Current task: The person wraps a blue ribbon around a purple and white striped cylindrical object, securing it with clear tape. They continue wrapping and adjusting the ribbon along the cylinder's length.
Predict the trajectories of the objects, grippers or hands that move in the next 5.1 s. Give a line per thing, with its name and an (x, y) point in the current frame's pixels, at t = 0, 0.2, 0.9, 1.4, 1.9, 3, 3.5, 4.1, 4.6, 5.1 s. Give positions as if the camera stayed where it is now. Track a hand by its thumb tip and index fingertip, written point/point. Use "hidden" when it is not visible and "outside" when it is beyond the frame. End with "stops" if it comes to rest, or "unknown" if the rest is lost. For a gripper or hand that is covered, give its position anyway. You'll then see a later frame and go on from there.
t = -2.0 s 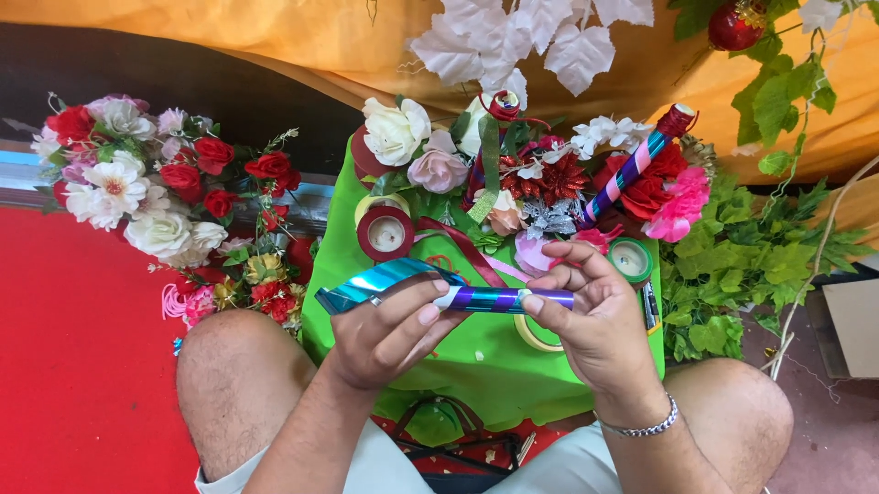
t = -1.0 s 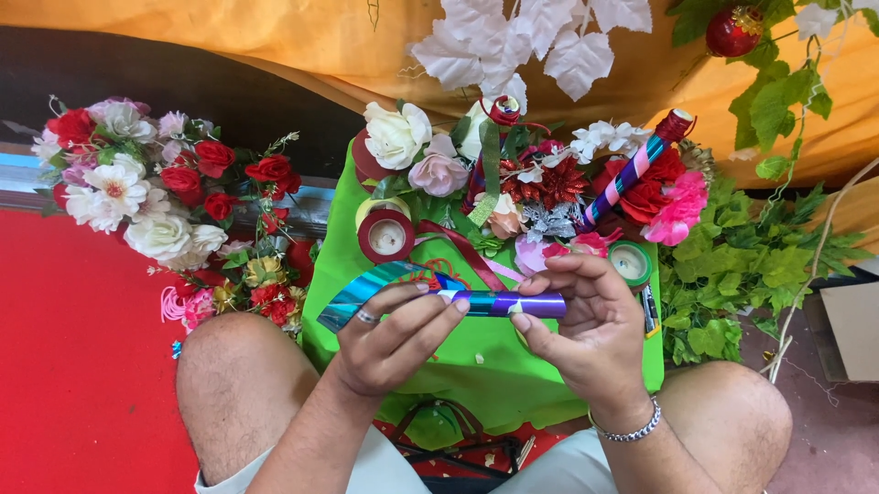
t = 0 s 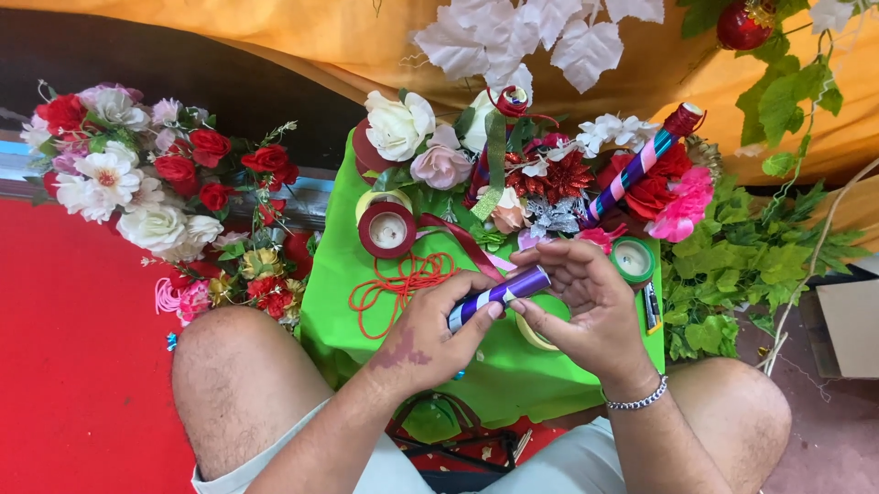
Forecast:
purple and white striped cylinder: (470, 309) (469, 309) (466, 306) (462, 306) (460, 305) (461, 305) (459, 305) (438, 280) (408, 263) (400, 261)
shiny blue ribbon: (464, 360) (476, 358) (466, 326) (456, 317) (459, 324) (453, 322) (451, 323) (441, 313) (417, 295) (411, 291)
left hand: (495, 315)/(499, 295) (491, 310)/(498, 285) (494, 312)/(498, 287) (492, 310)/(491, 288) (493, 311)/(490, 283) (491, 305)/(488, 290) (491, 305)/(489, 288) (432, 253)/(456, 247) (390, 239)/(421, 231) (383, 236)/(409, 225)
right hand: (517, 308)/(547, 241) (516, 305)/(538, 249) (509, 311)/(527, 251) (506, 314)/(509, 269) (508, 308)/(511, 276) (508, 311)/(509, 271) (506, 307)/(510, 273) (548, 272)/(552, 237) (587, 255)/(588, 234) (581, 258)/(579, 241)

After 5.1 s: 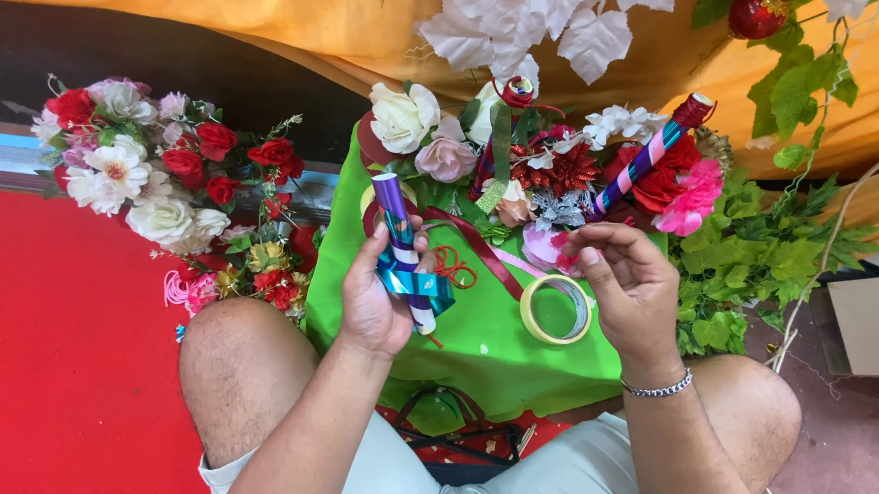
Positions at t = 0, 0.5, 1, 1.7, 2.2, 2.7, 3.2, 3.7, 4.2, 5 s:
purple and white striped cylinder: (405, 254) (406, 254) (396, 250) (352, 235) (382, 242) (450, 279) (455, 279) (454, 281) (454, 280) (453, 273)
shiny blue ribbon: (416, 284) (417, 284) (410, 282) (372, 264) (397, 275) (432, 295) (456, 295) (456, 296) (458, 294) (423, 282)
left hand: (388, 229)/(414, 218) (387, 229)/(409, 219) (376, 224)/(399, 215) (321, 211)/(355, 196) (366, 221)/(393, 206) (473, 285)/(476, 264) (484, 285)/(483, 267) (480, 287)/(481, 270) (482, 286)/(483, 268) (472, 276)/(476, 260)
right hand: (587, 252)/(586, 234) (582, 254)/(579, 239) (598, 248)/(600, 225) (656, 237)/(648, 217) (510, 292)/(504, 275) (575, 291)/(567, 278) (564, 304)/(558, 288) (560, 304)/(554, 286) (560, 303)/(554, 282) (575, 287)/(568, 276)

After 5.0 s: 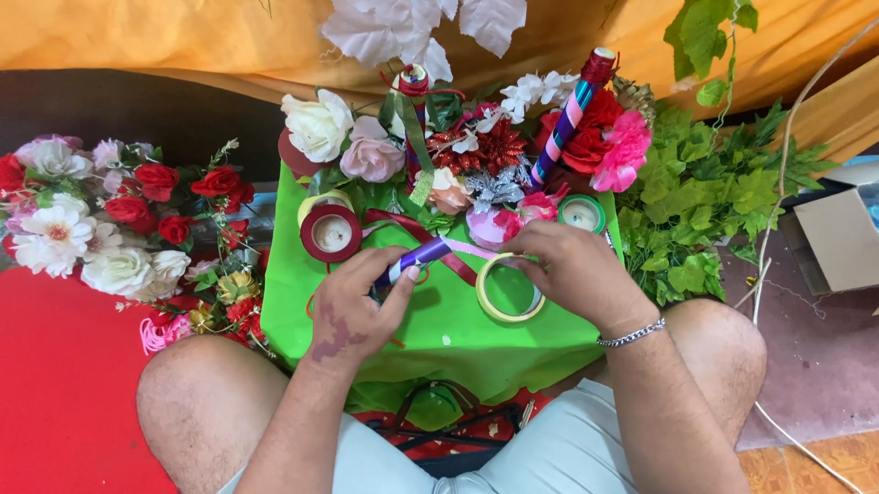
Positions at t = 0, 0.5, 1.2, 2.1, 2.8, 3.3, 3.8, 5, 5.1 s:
purple and white striped cylinder: (389, 273) (312, 254) (285, 252) (293, 251) (311, 250) (404, 280) (383, 258) (410, 287) (410, 286)
shiny blue ribbon: (360, 288) (334, 285) (306, 280) (315, 282) (330, 285) (414, 304) (433, 257) (536, 283) (532, 282)
left hand: (408, 272)/(409, 256) (300, 240)/(316, 224) (260, 236)/(288, 217) (274, 238)/(295, 220) (299, 241)/(316, 226) (427, 277)/(429, 259) (375, 258)/(396, 234) (437, 292)/(428, 261) (425, 289)/(428, 254)
right hand: (514, 263)/(505, 254) (509, 243)/(497, 224) (517, 233)/(515, 195) (537, 222)/(531, 200) (519, 234)/(515, 223) (443, 282)/(441, 261) (499, 240)/(497, 234) (616, 204)/(629, 199) (588, 213)/(602, 206)

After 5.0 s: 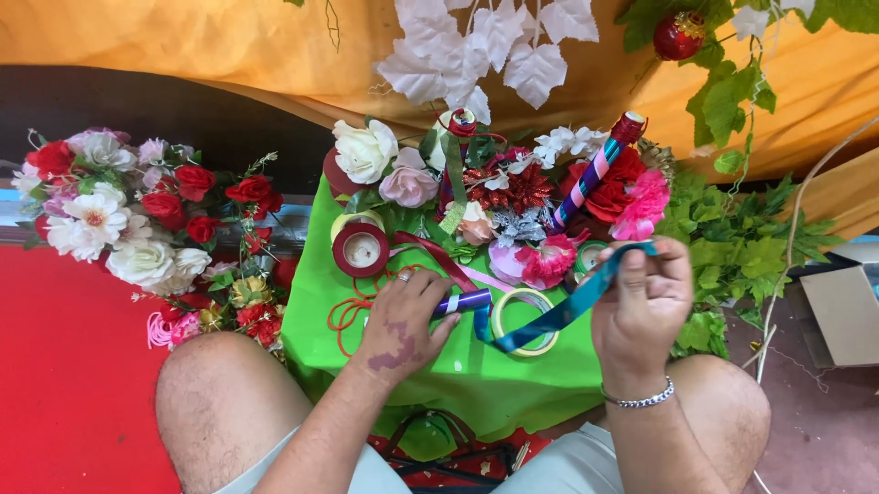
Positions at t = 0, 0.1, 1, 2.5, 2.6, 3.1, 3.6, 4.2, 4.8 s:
shiny blue ribbon: (556, 318) (553, 317) (466, 335) (476, 341) (477, 342) (473, 328) (468, 331) (463, 333) (461, 335)
yellowish clear tape roll: (525, 322) (525, 322) hidden (459, 273) (464, 279) (452, 282) (459, 286) (440, 291) (455, 285)
left hand: (456, 317)/(451, 286) (446, 312)/(454, 279) (468, 307)/(466, 306) (458, 310)/(460, 282) (460, 316)/(464, 285) (452, 323)/(463, 294) stops
right hand: (639, 253)/(652, 250) (613, 258)/(626, 253) (479, 296)/(478, 292) (476, 308)/(482, 294) (473, 308)/(475, 296) (483, 296)/(475, 301) (489, 296)/(492, 299) (479, 302)/(477, 302) (492, 305)/(490, 304)

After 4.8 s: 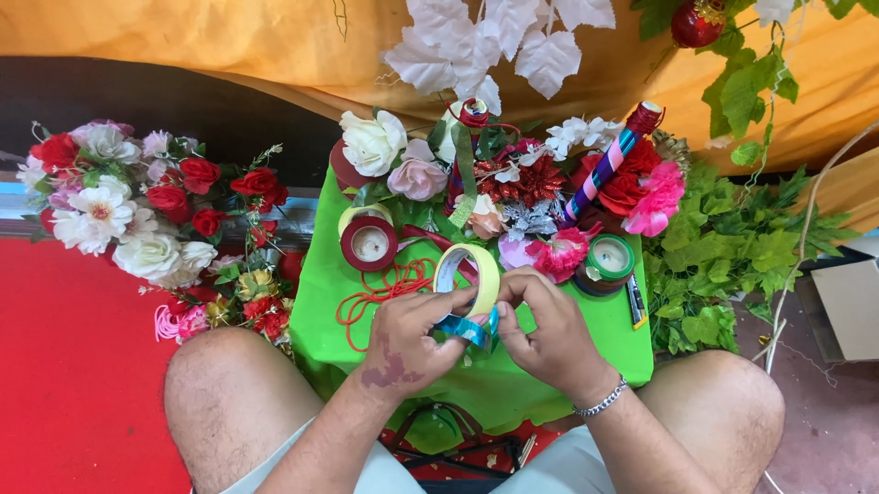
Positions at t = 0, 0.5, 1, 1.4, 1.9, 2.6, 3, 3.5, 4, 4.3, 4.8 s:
yellowish clear tape roll: (466, 280) (456, 282) (462, 268) (482, 257) (473, 282) (468, 272) (461, 272) stops
left hand: (471, 324)/(479, 291) (467, 325)/(475, 289) (476, 309)/(472, 287) (483, 306)/(471, 283) (464, 316)/(475, 294) (473, 298)/(474, 278) (472, 299)/(470, 281) (471, 299)/(471, 284) (468, 297)/(470, 285) (469, 305)/(475, 294) (458, 300)/(467, 284)
right hand: (504, 301)/(502, 300) (493, 297)/(489, 301) (511, 284)/(503, 278) (496, 297)/(496, 278) (505, 294)/(485, 292) (481, 297)/(483, 281) (482, 291)/(478, 290) (481, 292)/(480, 290) (478, 294)/(476, 293) (482, 297)/(482, 301) (480, 305)/(479, 307)

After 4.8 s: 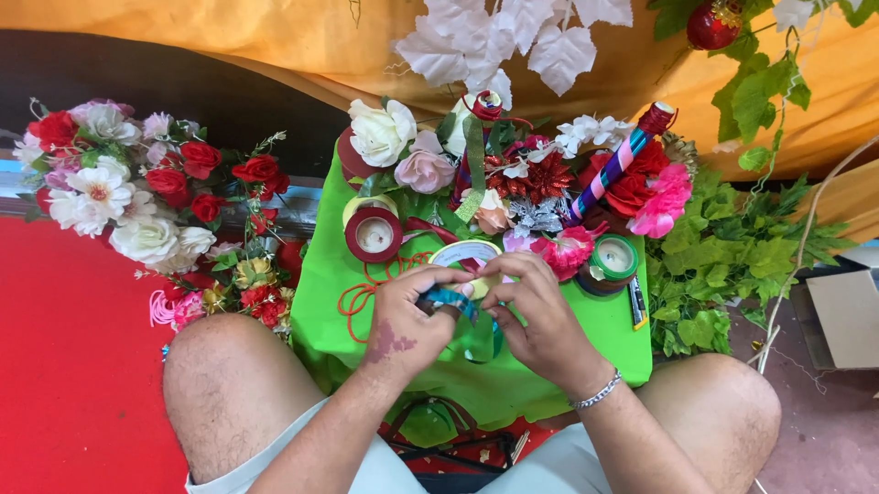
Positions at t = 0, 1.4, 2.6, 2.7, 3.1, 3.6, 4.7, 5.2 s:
shiny blue ribbon: (474, 316) (494, 358) (493, 352) (493, 352) (492, 351) (494, 351) (492, 359) (541, 349)
yellowish clear tape roll: (467, 269) hidden (526, 314) stops
left hand: (463, 295)/(473, 279) (477, 301)/(499, 294) (483, 302)/(498, 302) (484, 303)/(499, 303) (484, 304)/(499, 305) (484, 303)/(499, 304) (488, 301)/(506, 302) (462, 302)/(461, 283)
right hand: (486, 301)/(485, 302) (498, 303)/(511, 284) (503, 292)/(498, 296) (503, 294)/(499, 296) (502, 293)/(498, 295) (502, 296)/(500, 296) (496, 310)/(501, 302) (643, 308)/(644, 289)

